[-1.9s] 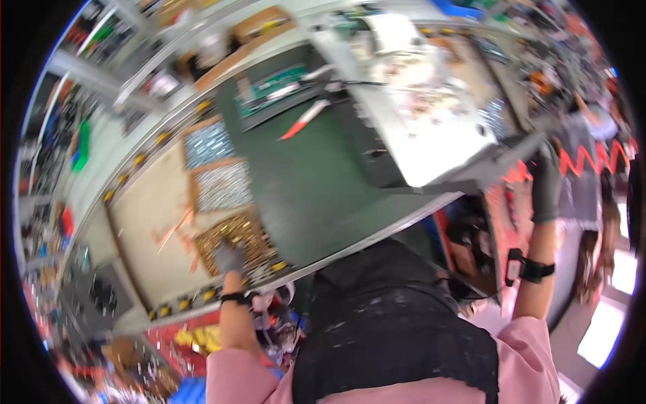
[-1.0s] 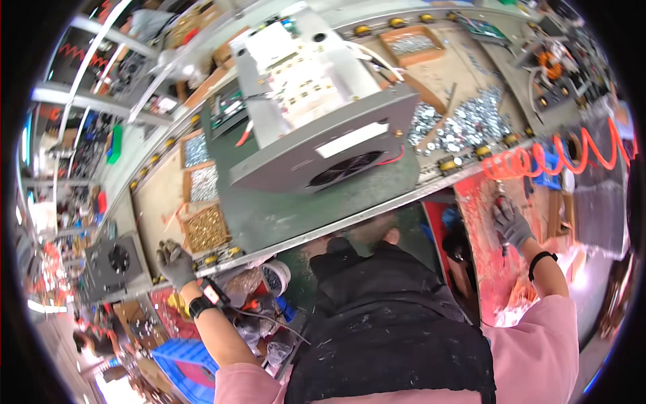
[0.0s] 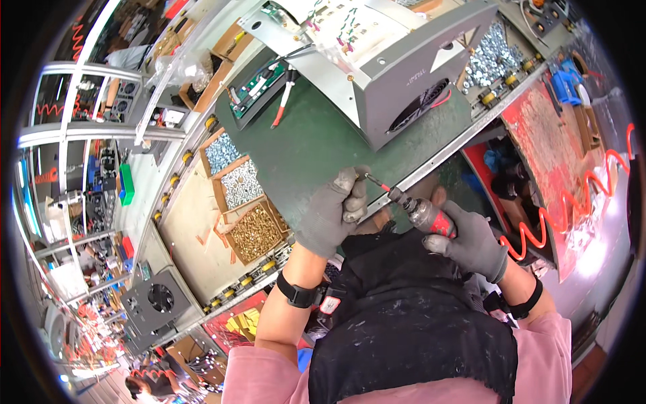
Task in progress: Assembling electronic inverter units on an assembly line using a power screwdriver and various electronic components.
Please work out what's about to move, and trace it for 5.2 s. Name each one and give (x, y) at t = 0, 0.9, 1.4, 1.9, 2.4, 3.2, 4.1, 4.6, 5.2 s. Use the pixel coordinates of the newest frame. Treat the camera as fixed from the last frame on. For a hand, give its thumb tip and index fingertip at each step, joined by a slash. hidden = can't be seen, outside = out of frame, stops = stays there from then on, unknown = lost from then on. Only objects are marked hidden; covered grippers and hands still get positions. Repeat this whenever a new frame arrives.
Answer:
gray metal inverter chassis: (373, 61) (373, 61) (365, 49) (368, 55) (368, 55) (368, 55) (368, 55) (355, 63) (348, 74)
red pneumatic screwdriver: (426, 215) (438, 198) (428, 198) (434, 193) (433, 216) (444, 229) (496, 133) (500, 122) (542, 146)
brass screw: (365, 175) (393, 134) (378, 133) (374, 129) (374, 129) (374, 129) hidden hidden hidden
brass screw: hidden hidden hidden hidden hidden (391, 169) (459, 65) (455, 63) hidden
left hand: (350, 171)/(368, 174) (347, 135)/(355, 145) (348, 117)/(358, 126) (271, 180)/(272, 180) (268, 233)/(265, 235) (374, 167)/(392, 173) (452, 107)/(458, 116) (413, 141)/(414, 147) (369, 170)/(371, 172)
right hand: (425, 245)/(441, 218) (437, 242)/(445, 203) (422, 239)/(435, 202) (422, 234)/(439, 195) (421, 256)/(437, 214) (438, 270)/(451, 220) (503, 152)/(492, 137) (505, 142)/(506, 118) (541, 149)/(544, 144)

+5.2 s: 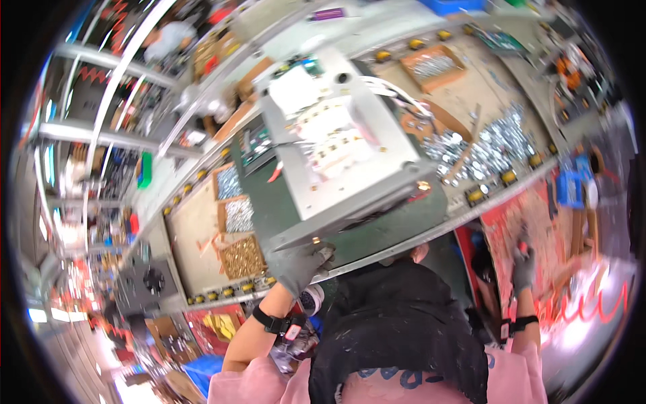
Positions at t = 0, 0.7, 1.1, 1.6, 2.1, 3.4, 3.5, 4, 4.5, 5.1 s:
gray metal inverter chassis: (338, 157) (323, 141) (361, 104) (369, 93) (347, 110) (335, 127) (335, 127) (332, 125) (290, 120) (306, 154)
red pneumatic screwdriver: (523, 245) hidden hidden hidden (505, 175) hidden hidden hidden hidden hidden
gray panel with green circuit board: (256, 144) (268, 138) (265, 148) (247, 167) stops
left hand: (329, 250)/(334, 248) (257, 169)/(263, 169) (235, 168)/(237, 168) (279, 105)/(283, 106) (303, 211)/(307, 209) (281, 251)/(288, 244) (278, 236)/(284, 230) (290, 178)/(278, 172) (298, 162)/(286, 143) (337, 202)/(338, 190)
right hand: (517, 250)/(525, 244) (423, 170)/(423, 160) (471, 91)/(462, 82) (469, 10)/(458, 3) outside (450, 118)/(446, 118) (445, 132)/(439, 131) (397, 166)/(388, 168) (371, 126)/(359, 138) (373, 173)/(365, 168)

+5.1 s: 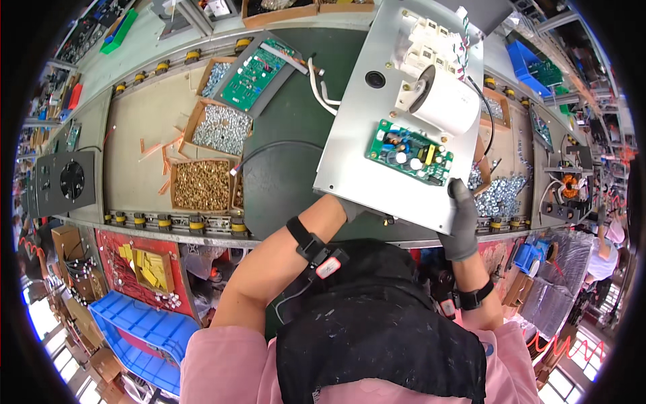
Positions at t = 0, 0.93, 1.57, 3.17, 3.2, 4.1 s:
gray metal inverter chassis: (409, 116) (411, 130) (413, 123) (409, 128) stops
left hand: (396, 181)/(396, 167) (394, 177)/(391, 165) (401, 175)/(396, 162) (96, 330)/(99, 333) (91, 336)/(94, 339) (77, 348)/(82, 346)
right hand: (465, 182)/(446, 167) (398, 217)/(400, 204) (400, 204)/(398, 187) (234, 251)/(236, 241) (233, 253)/(235, 242) (147, 297)/(144, 283)

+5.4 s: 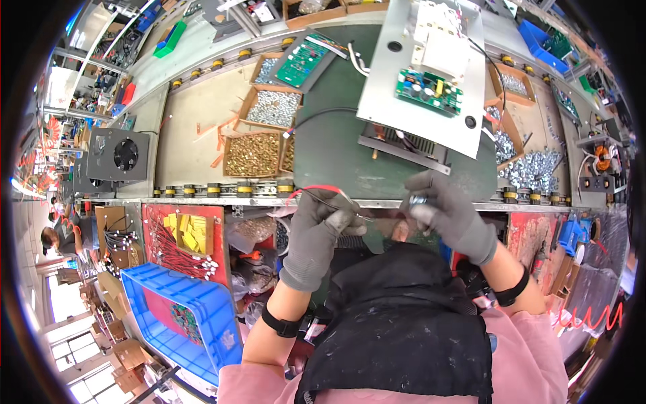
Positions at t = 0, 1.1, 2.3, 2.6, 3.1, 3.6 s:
red and black wire lead: (323, 192) (361, 185) (395, 205) stops
left hand: (341, 206)/(336, 190) (407, 215)/(402, 208) (397, 123)/(388, 117) (399, 122)/(390, 116) (404, 124)/(393, 118) (406, 126)/(394, 119)
right hand: (417, 207)/(407, 188) (436, 224)/(431, 204) (445, 152)/(448, 142) (445, 158)/(447, 149) (441, 153)/(443, 148) (434, 164)/(435, 154)

